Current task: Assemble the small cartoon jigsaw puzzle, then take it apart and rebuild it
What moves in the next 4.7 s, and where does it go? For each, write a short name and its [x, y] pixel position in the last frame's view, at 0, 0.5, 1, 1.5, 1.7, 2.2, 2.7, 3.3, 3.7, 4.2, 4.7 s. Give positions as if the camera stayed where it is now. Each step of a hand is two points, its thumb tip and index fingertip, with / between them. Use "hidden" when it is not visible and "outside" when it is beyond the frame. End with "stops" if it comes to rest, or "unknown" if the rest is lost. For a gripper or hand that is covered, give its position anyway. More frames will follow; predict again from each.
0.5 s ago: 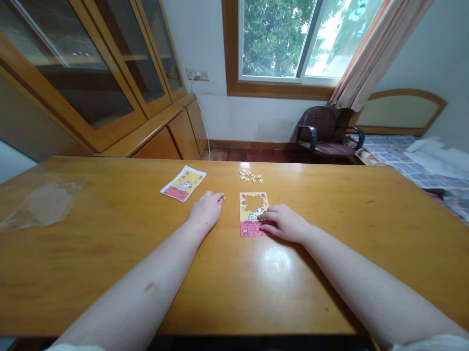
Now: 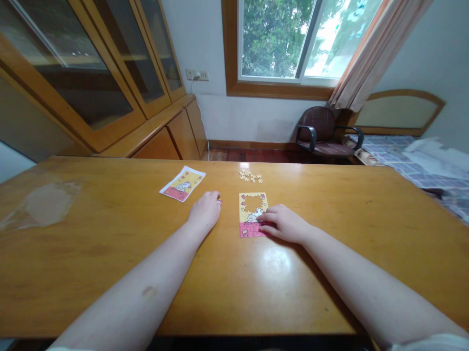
white patterned puzzle piece: [219, 199] [235, 207] [242, 214] [247, 217] [247, 216] [250, 215] [251, 214] [252, 214] [252, 214] [252, 214] hidden
left hand: [219, 202]/[219, 200] [236, 210]/[238, 207] [244, 220]/[248, 213] [239, 226]/[251, 226] [239, 225]/[252, 222] [239, 228]/[252, 216] [245, 231]/[253, 213] stops
right hand: [261, 229]/[257, 222] [260, 229]/[257, 223] [260, 228]/[257, 224] [260, 229]/[257, 224] [260, 229]/[258, 224] [260, 229]/[258, 224] [260, 229]/[257, 224] [260, 227]/[256, 216] [260, 227]/[257, 216] [259, 228]/[256, 216] [259, 229]/[254, 211]

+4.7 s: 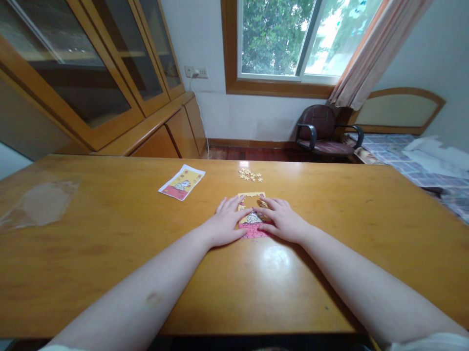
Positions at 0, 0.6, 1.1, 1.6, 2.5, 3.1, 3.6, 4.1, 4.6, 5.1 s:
bunch of loose yellow puzzle pieces: [251, 175] [251, 175] [251, 175] [251, 175] [252, 179] [265, 183] [265, 185] [266, 185] [270, 191] [271, 191]
left hand: [246, 230]/[254, 210] [246, 230]/[253, 212] [249, 230]/[253, 208] [249, 232]/[246, 200] [248, 232]/[245, 202] [247, 226]/[244, 202] [245, 221]/[243, 203] [246, 228]/[243, 201] [244, 223]/[241, 199] [243, 221]/[240, 199]
right hand: [259, 228]/[254, 210] [259, 229]/[253, 211] [259, 228]/[254, 207] [260, 198]/[262, 194] [246, 184]/[242, 175] [274, 180]/[265, 177] [268, 193]/[264, 191] [265, 189]/[262, 184] [280, 190]/[276, 189] [282, 197]/[276, 190]

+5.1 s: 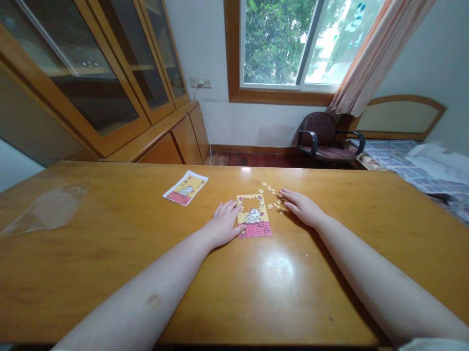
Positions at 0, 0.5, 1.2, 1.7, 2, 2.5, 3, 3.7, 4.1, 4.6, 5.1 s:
bunch of loose yellow puzzle pieces: [273, 197] [274, 199] [275, 203] [264, 185] stops
yellow puzzle piece: hidden hidden hidden hidden hidden [274, 208] [273, 207] [260, 205] [263, 210] [260, 212] [256, 213]
left hand: [246, 226]/[242, 205] [246, 226]/[242, 204] [245, 226]/[242, 205] [247, 233]/[252, 218] [246, 233]/[253, 219] [247, 232]/[253, 219] [248, 233]/[255, 220] [250, 237]/[258, 222] [248, 233]/[255, 226] [249, 232]/[253, 231] [248, 233]/[252, 233]
right hand: [284, 203]/[277, 195] [277, 199]/[274, 192] [278, 198]/[276, 198] [282, 203]/[279, 204] [285, 204]/[281, 205] [279, 208]/[275, 208] [278, 207]/[274, 209] [263, 212]/[259, 209] [262, 216]/[263, 214] [261, 215]/[259, 214] [257, 217]/[256, 218]

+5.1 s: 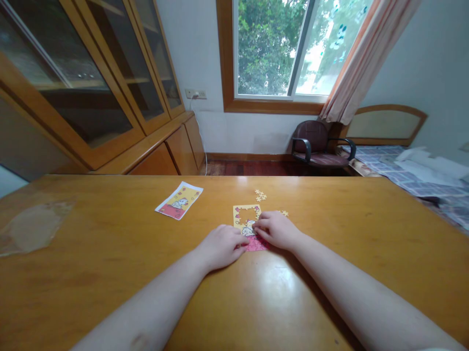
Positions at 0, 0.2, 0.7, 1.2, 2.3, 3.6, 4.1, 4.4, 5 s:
yellow puzzle piece: [253, 225] [249, 224] [246, 223] [244, 224] [243, 223] [243, 223] hidden hidden hidden
yellow puzzle piece: hidden hidden hidden hidden hidden [279, 222] [281, 223] [262, 218] [256, 224]
left hand: [246, 248]/[249, 247] [246, 248]/[250, 248] [246, 248]/[250, 248] [245, 247]/[251, 246] [239, 234]/[242, 226] [241, 241]/[242, 222] stops
right hand: [254, 230]/[253, 231] [253, 233]/[250, 229] [249, 236]/[247, 227] [249, 237]/[246, 226] [248, 238]/[246, 225] [283, 225]/[280, 219] [281, 227]/[280, 225] [265, 219]/[264, 217] [256, 230]/[254, 231]

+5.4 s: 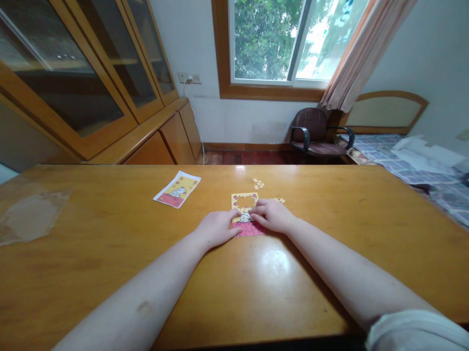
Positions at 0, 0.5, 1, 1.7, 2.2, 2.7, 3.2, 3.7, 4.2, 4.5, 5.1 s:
yellow puzzle piece: hidden [281, 200] [281, 200] [279, 200] [275, 199] [255, 206] [256, 209] [254, 207] stops
right hand: [252, 216]/[249, 216] [249, 216]/[246, 210] [247, 220]/[244, 208] [282, 199]/[285, 200] [278, 200]/[275, 200] [256, 210]/[253, 209] [258, 214]/[258, 217] [255, 213]/[253, 210] [255, 215]/[253, 210] [254, 216]/[251, 207] [271, 200]/[268, 201]

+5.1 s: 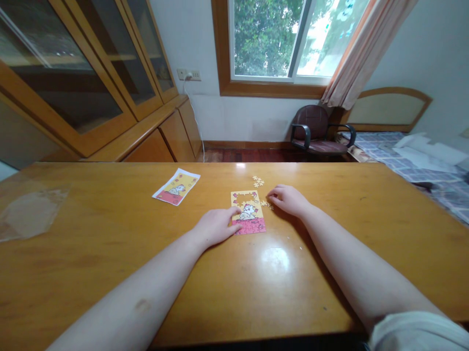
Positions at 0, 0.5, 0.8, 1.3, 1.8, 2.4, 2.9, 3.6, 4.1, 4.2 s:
yellow puzzle piece: [270, 206] [268, 205] [266, 204] [252, 207] [249, 209] [246, 206] [241, 204] stops
left hand: [241, 226]/[240, 214] [240, 226]/[241, 214] [240, 226]/[241, 215] [239, 222]/[240, 213] [238, 219]/[234, 208] [238, 218]/[233, 204] stops
right hand: [270, 197]/[268, 199] [269, 207]/[268, 206] [269, 206]/[267, 205] [254, 212]/[252, 211] [250, 216]/[250, 214] [249, 209]/[247, 211] [243, 217]/[240, 202] [241, 218]/[239, 201] stops

